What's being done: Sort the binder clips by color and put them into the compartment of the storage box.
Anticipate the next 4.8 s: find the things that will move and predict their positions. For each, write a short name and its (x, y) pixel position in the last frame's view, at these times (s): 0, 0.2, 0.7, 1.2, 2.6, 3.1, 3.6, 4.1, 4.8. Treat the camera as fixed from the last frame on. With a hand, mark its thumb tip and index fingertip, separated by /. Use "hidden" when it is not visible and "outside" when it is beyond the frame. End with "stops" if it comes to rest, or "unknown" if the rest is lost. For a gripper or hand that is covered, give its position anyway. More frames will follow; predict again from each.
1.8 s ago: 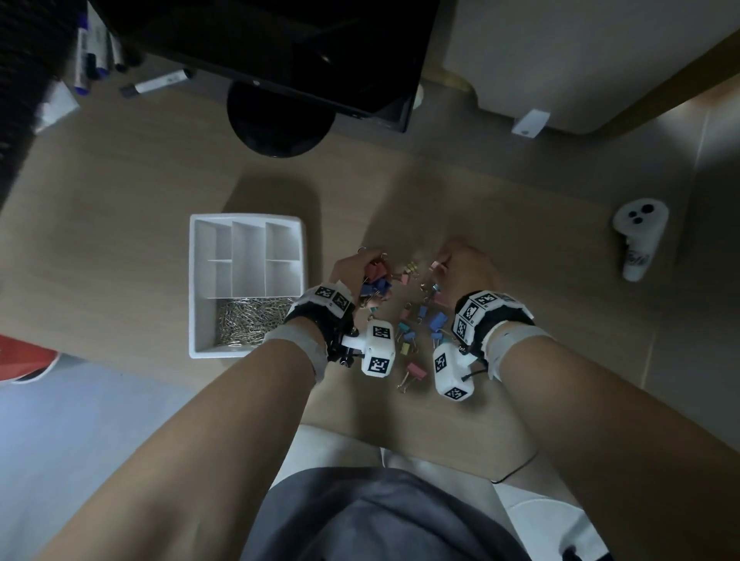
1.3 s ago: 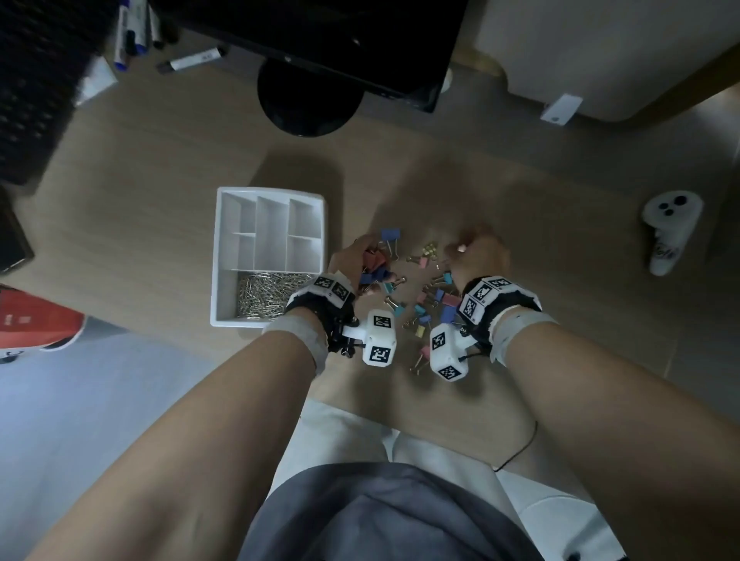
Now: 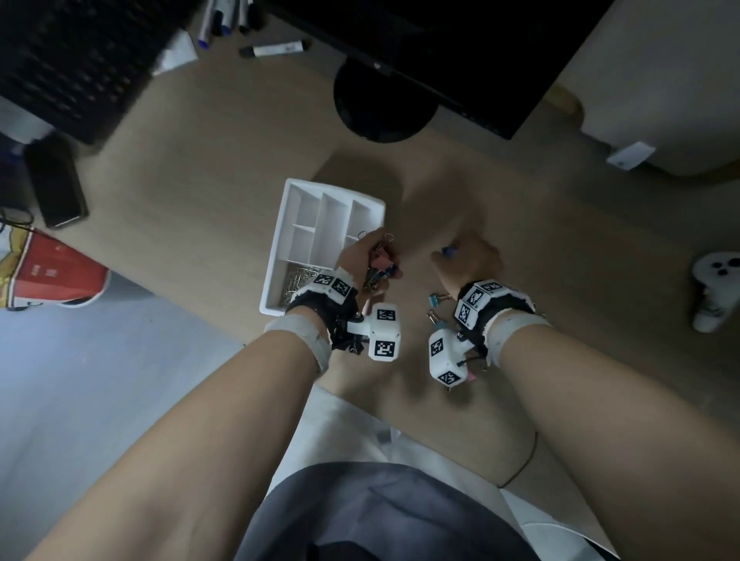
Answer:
bunch of red and blue binder clips: (380, 261) (371, 271) (321, 242) (329, 227) (333, 219) stops
large blue binder clip: (447, 251) (420, 246) (339, 232) (330, 210) hidden hidden hidden hidden hidden
bunch of blue binder clips: hidden hidden hidden hidden hidden hidden (455, 337) (429, 332) (419, 325)
left hand: (386, 232)/(395, 252) (372, 243)/(385, 266) (308, 226)/(315, 229) (314, 206)/(324, 210) (452, 323)/(438, 309) (457, 308)/(457, 314) (471, 316)/(469, 332) (447, 312)/(445, 323) (435, 305)/(434, 316)
right hand: (438, 252)/(449, 252) (440, 234)/(437, 238) (345, 243)/(340, 231) (341, 216)/(342, 218) (515, 351)/(538, 332) (526, 343)/(540, 330) (516, 353)/(527, 335) (484, 317)/(506, 309) (483, 312)/(502, 298)

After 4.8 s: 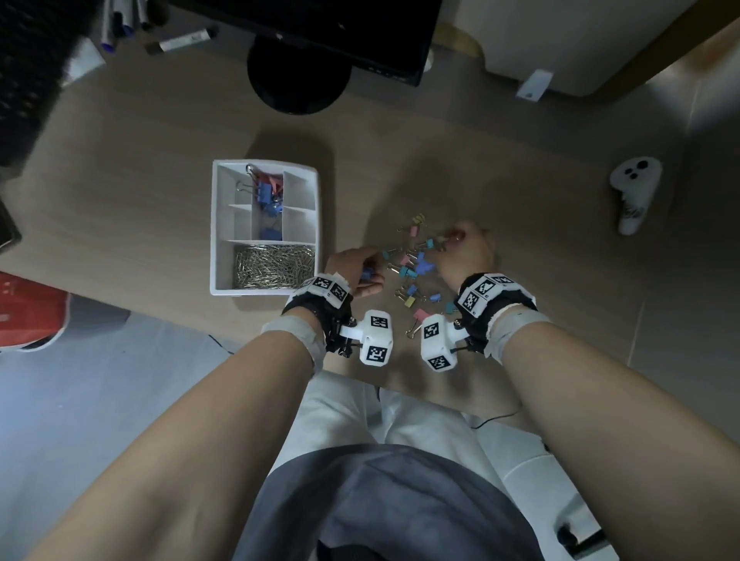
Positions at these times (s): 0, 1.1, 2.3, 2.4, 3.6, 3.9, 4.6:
pink binder clip: (421, 316) hidden (421, 314) (422, 313) (414, 299) hidden hidden
bunch of blue binder clips: (368, 275) (348, 260) (364, 289) (360, 293) (313, 271) (310, 266) (294, 243)
blue binder clip: (423, 266) (403, 238) hidden hidden hidden hidden hidden
left hand: (379, 253)/(379, 263) (349, 247)/(346, 250) (366, 272)/(369, 278) (360, 275)/(368, 279) (318, 250)/(318, 261) (314, 248)/(315, 257) (297, 229)/(295, 233)
right hand: (425, 252)/(441, 236) (396, 254)/(403, 234) (417, 327)/(421, 310) (416, 318)/(422, 308) (405, 302)/(427, 295) (426, 296)/(437, 293) (361, 250)/(369, 250)

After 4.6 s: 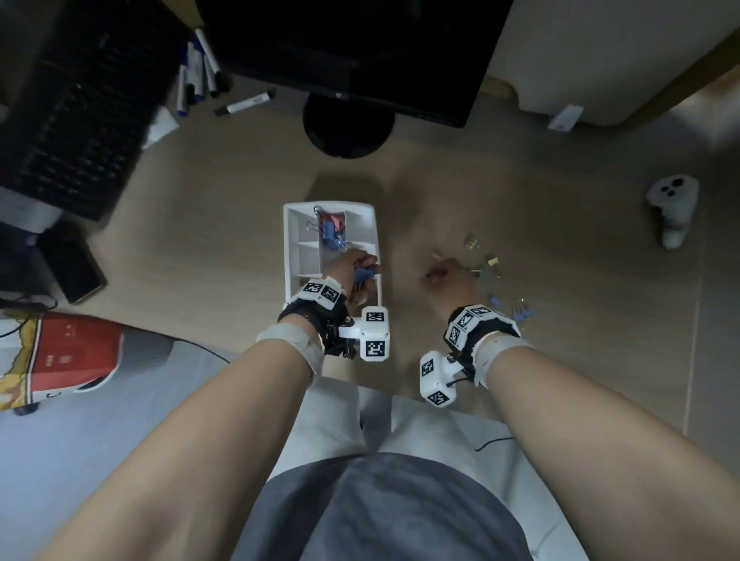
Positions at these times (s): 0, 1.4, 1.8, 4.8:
bunch of blue binder clips: (364, 273) (329, 249) (326, 241) hidden
left hand: (365, 260)/(366, 264) (320, 221)/(329, 238) (317, 227)/(317, 228) (428, 309)/(442, 310)
right hand: (423, 276)/(428, 276) (359, 234)/(347, 234) (341, 242)/(331, 243) (438, 293)/(442, 258)

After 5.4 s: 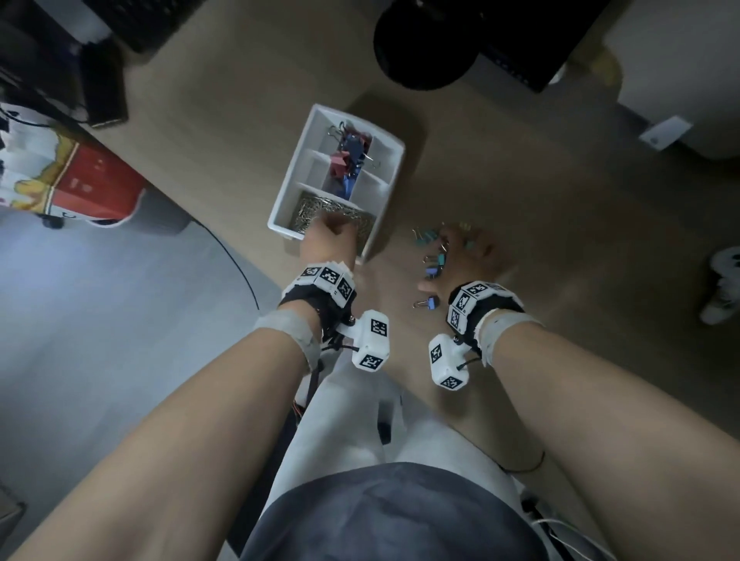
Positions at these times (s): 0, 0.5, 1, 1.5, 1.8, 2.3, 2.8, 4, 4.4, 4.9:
left hand: (346, 226)/(350, 217) (328, 199)/(332, 202) (307, 178)/(291, 154) (288, 188)/(292, 160) (287, 190)/(291, 161) (288, 189)/(292, 161) (292, 183)/(295, 160) (301, 183)/(292, 157) stops
right hand: (423, 288)/(442, 245) (430, 258)/(422, 254) (404, 222)/(400, 219) (405, 235)/(458, 198) (369, 256)/(405, 209) (399, 227)/(400, 222) (372, 194)/(371, 185) (404, 248)/(401, 240) (403, 243)/(403, 234) (414, 245)/(450, 245)

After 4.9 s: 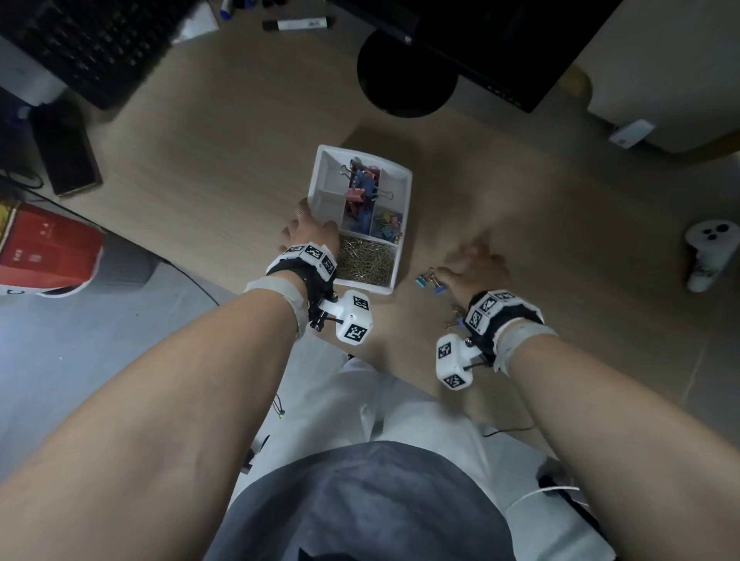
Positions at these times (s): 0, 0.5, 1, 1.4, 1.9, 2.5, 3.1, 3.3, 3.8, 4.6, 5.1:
white compartment storage box: (357, 219) (356, 219) (358, 220) (359, 218) (359, 218) (361, 217) (358, 219) (359, 220) (359, 219) (357, 219) (354, 196)
small blue binder clip: hidden (461, 321) (441, 289) (425, 263) (424, 266) (402, 212) hidden hidden hidden hidden hidden
left hand: (325, 227)/(303, 202) (329, 228)/(300, 204) (330, 224)/(303, 202) (332, 222)/(305, 202) (337, 220)/(307, 203) (339, 219)/(309, 204) (336, 220)/(310, 202) (337, 221)/(310, 201) (335, 219)/(309, 202) (306, 214)/(304, 207) (305, 188)/(301, 186)
right hand: (439, 268)/(469, 261) (462, 303)/(483, 315) (409, 274)/(440, 254) (415, 271)/(417, 263) (416, 274)/(416, 266) (379, 217)/(393, 204) (405, 275)/(407, 254) (407, 273)/(411, 249) (415, 261)/(411, 252) (450, 231)/(439, 211) (429, 175)/(434, 139)

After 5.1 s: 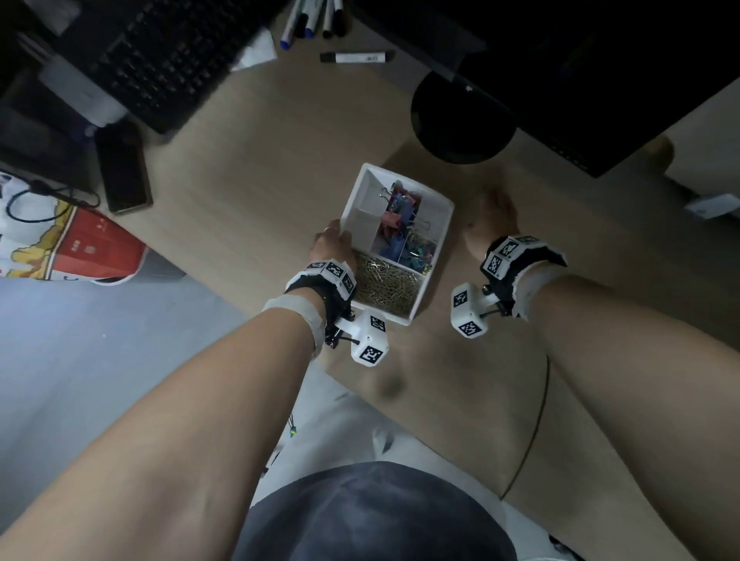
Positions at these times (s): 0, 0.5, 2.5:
white compartment storage box: (392, 243) (392, 234) (509, 278)
left hand: (343, 232)/(340, 227) (342, 228)/(337, 219) (464, 225)/(470, 237)
right hand: (473, 228)/(484, 189) (468, 232)/(479, 222) (563, 299)/(561, 315)

